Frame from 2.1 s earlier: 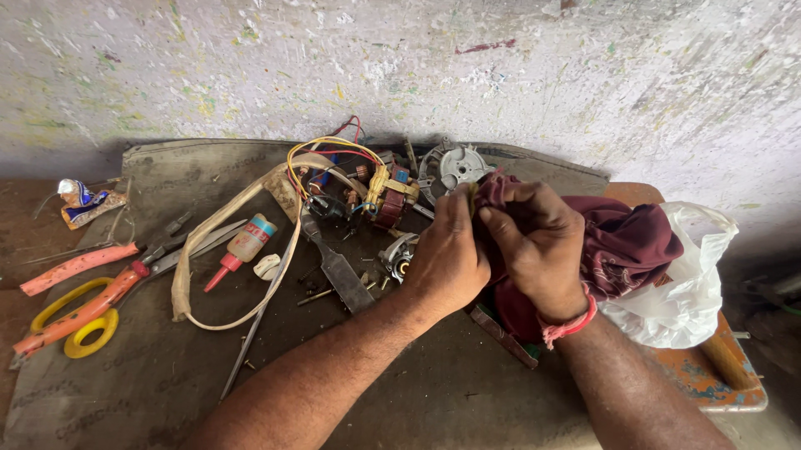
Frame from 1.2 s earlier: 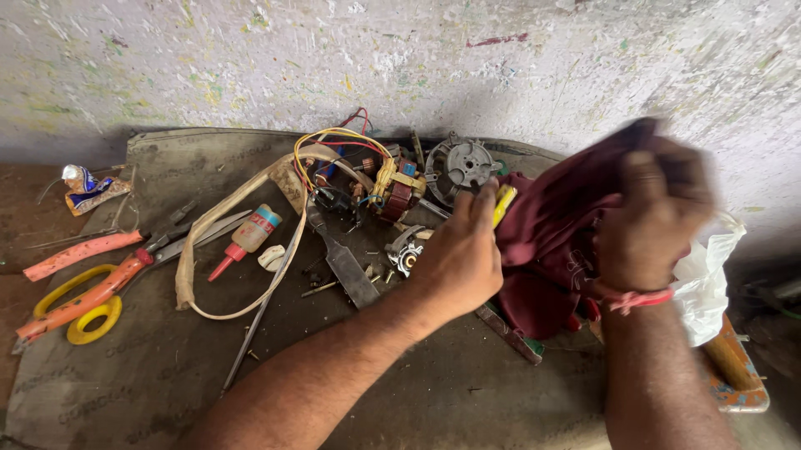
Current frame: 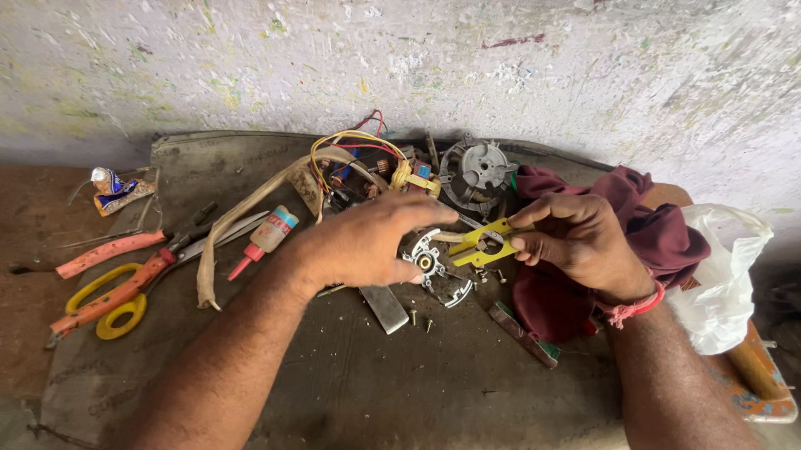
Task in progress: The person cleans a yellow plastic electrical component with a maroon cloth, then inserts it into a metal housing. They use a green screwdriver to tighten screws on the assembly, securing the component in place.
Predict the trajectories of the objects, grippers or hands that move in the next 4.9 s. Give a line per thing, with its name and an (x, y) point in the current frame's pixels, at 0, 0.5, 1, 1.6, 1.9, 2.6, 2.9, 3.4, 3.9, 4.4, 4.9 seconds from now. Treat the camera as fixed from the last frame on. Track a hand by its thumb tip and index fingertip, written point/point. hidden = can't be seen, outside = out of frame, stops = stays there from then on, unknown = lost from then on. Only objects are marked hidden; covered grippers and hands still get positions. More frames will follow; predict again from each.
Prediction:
yellow slotted component plate: (486, 244) (485, 242) (472, 245) (462, 250) (460, 250) (459, 251) (458, 252) (459, 250) (464, 244) (470, 243) (471, 248)
silver metal housing bracket: (436, 267) (447, 254) (456, 254) (455, 252) (454, 252) (454, 252) (453, 251) (461, 248) (474, 245) (478, 243) (479, 241)
left hand: (418, 276)/(454, 215) (417, 269)/(437, 226) (436, 283)/(436, 239) (436, 283)/(435, 239) (436, 283)/(437, 239) (435, 285)/(437, 239) (434, 284)/(440, 233) (434, 287)/(441, 234) (464, 268)/(464, 215) (467, 265)/(460, 228) (460, 267)/(465, 237)
right hand: (521, 242)/(512, 224) (523, 247)/(517, 229) (499, 264)/(502, 247) (489, 269)/(499, 251) (483, 264)/(493, 249) (481, 265)/(495, 253) (480, 260)/(492, 248) (488, 281)/(479, 218) (488, 278)/(482, 222) (491, 276)/(483, 203) (490, 277)/(483, 208)

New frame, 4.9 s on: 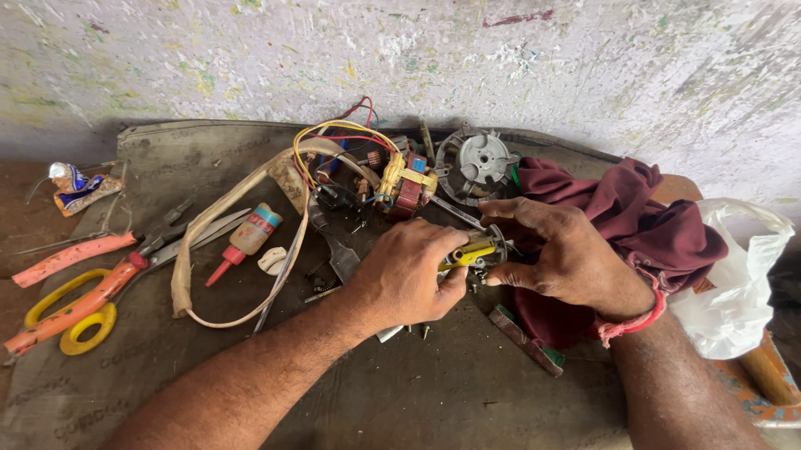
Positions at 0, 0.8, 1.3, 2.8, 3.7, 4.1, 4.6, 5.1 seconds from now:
yellow slotted component plate: (469, 252) (479, 237) (479, 237) (471, 234) (469, 243) stops
silver metal housing bracket: (479, 247) (489, 246) (488, 246) (466, 230) (469, 238) stops
left hand: (458, 274)/(463, 240) (461, 261)/(463, 246) (460, 261)/(463, 248) (447, 240)/(453, 193) (449, 251)/(460, 180) (445, 254)/(461, 185) (444, 255)/(463, 190) (448, 248)/(468, 191)
right hand: (491, 284)/(483, 208) (493, 282)/(483, 206) (493, 277)/(482, 212) (528, 225)/(527, 216) (492, 255)/(492, 249) (494, 257)/(499, 252) (490, 262)/(492, 250) (490, 262)/(482, 245)

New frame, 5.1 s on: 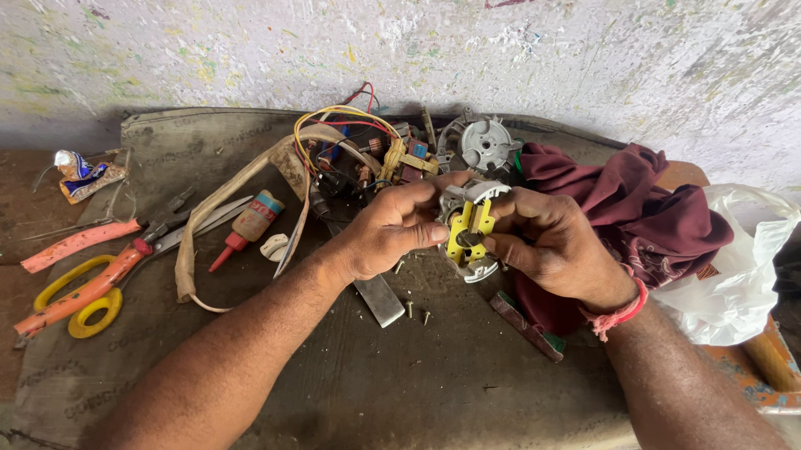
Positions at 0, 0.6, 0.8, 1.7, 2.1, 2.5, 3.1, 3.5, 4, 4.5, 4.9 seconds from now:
yellow slotted component plate: (469, 233) (468, 232) (467, 233) (450, 264) (453, 259) (453, 259) (481, 222) (529, 230) (495, 231) (492, 222) (482, 206)
silver metal housing bracket: (472, 229) (472, 227) (471, 228) (454, 250) (457, 247) (456, 247) (474, 227) (470, 222) (477, 227) (485, 229) (478, 223)
left hand: (449, 232)/(469, 177) (447, 221)/(470, 179) (448, 216)/(470, 183) (456, 231)/(465, 215) (458, 223)/(463, 211) (455, 224)/(463, 209) (453, 222)/(469, 184) (447, 218)/(465, 177) (458, 224)/(469, 185) (461, 227)/(472, 192) (449, 215)/(456, 173)
right hand: (490, 247)/(482, 230) (485, 224)/(480, 237) (485, 222)/(479, 235) (458, 250)/(465, 252) (461, 245)/(464, 251) (459, 246)/(460, 248) (500, 212)/(493, 218) (540, 195)/(516, 223) (495, 207)/(496, 201) (496, 197)/(519, 191) (503, 205)/(502, 187)

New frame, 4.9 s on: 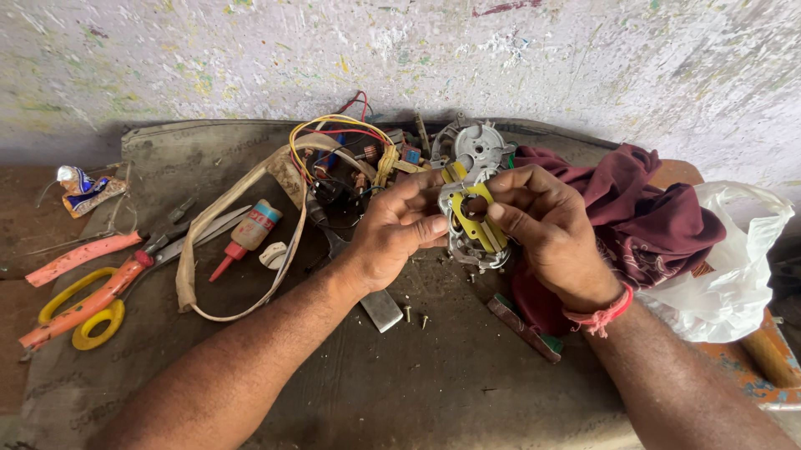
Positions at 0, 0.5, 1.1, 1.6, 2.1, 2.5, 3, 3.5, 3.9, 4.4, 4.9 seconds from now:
yellow slotted component plate: (474, 209) (474, 208) (472, 204) (465, 205) (475, 215) (471, 212) (474, 214) (470, 212) (471, 218) (470, 222) (467, 227)
left hand: (442, 219)/(449, 177) (445, 224)/(448, 182) (446, 224)/(451, 198) (441, 220)/(445, 203) (438, 214)/(444, 202) (442, 219)/(445, 203) (443, 218)/(446, 198) (442, 222)/(439, 206) (440, 215)/(441, 183) (463, 262)/(467, 192) (460, 263)/(454, 218)
right hand: (496, 208)/(494, 190) (495, 202)/(493, 213) (499, 206)/(499, 210) (487, 212)/(495, 214) (500, 214)/(501, 226) (496, 217)/(493, 219) (498, 216)/(498, 214) (492, 211)/(489, 213) (494, 229)/(488, 224) (498, 229)/(493, 224) (493, 233)/(488, 227)

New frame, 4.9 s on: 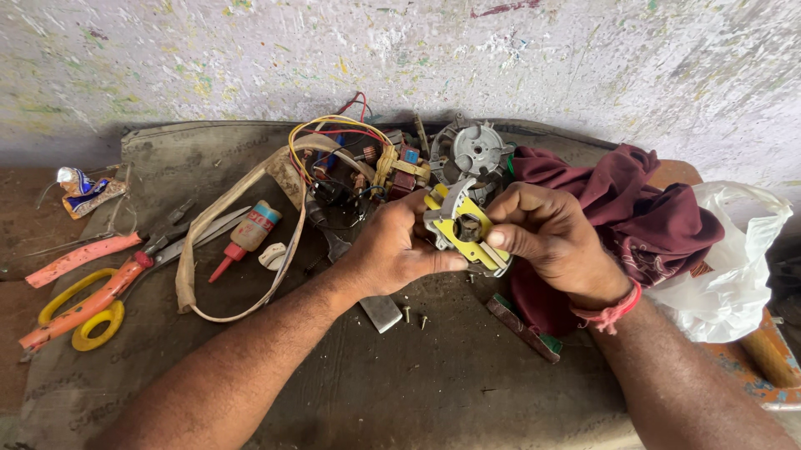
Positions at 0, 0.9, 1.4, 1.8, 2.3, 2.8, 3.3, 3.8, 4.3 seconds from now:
silver metal housing bracket: (463, 229) (466, 233) (464, 236) (459, 240) (460, 236) (462, 237) (462, 240) (473, 236) (478, 241)
left hand: (461, 264)/(454, 219) (467, 271)/(467, 213) (462, 278)/(464, 220) (460, 273)/(463, 222) (446, 247)/(456, 210) (457, 268)/(465, 196) (458, 260)/(464, 221) (449, 223)/(463, 210) (451, 233)/(465, 210)
right hand: (493, 234)/(488, 228) (489, 225)/(487, 226) (480, 234)/(481, 230) (474, 241)/(474, 234) (476, 261)/(464, 247) (476, 266)/(465, 246) (475, 262)/(472, 254) (479, 236)/(468, 220) (481, 241)/(468, 227)

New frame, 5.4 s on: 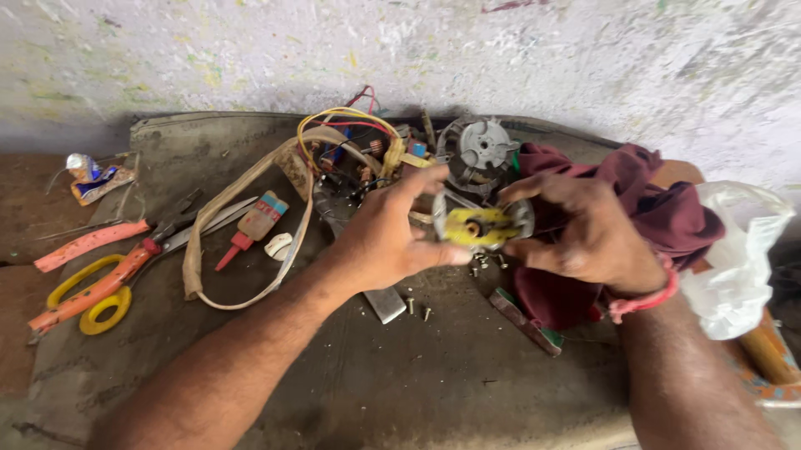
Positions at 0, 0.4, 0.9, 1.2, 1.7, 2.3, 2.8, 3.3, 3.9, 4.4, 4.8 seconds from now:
yellow slotted component plate: (478, 228) (450, 243) (440, 236) (429, 231) (429, 233) (433, 239) stops
silver metal housing bracket: (483, 222) (455, 244) (449, 235) (436, 231) (440, 233) (444, 237) (444, 240) (434, 245) stops
left hand: (460, 257)/(443, 172) (443, 276)/(441, 204) (440, 260)/(429, 217) (429, 253)/(415, 215) (426, 255)/(417, 220) (429, 261)/(420, 225) (430, 263)/(421, 227) (427, 266)/(420, 231) stops
right hand: (514, 253)/(508, 199) (487, 273)/(477, 226) (476, 263)/(473, 203) (503, 242)/(506, 229) (482, 261)/(486, 248) (490, 259)/(491, 246) (486, 205)/(479, 197) (452, 235)/(441, 211) (450, 235)/(439, 223) stops

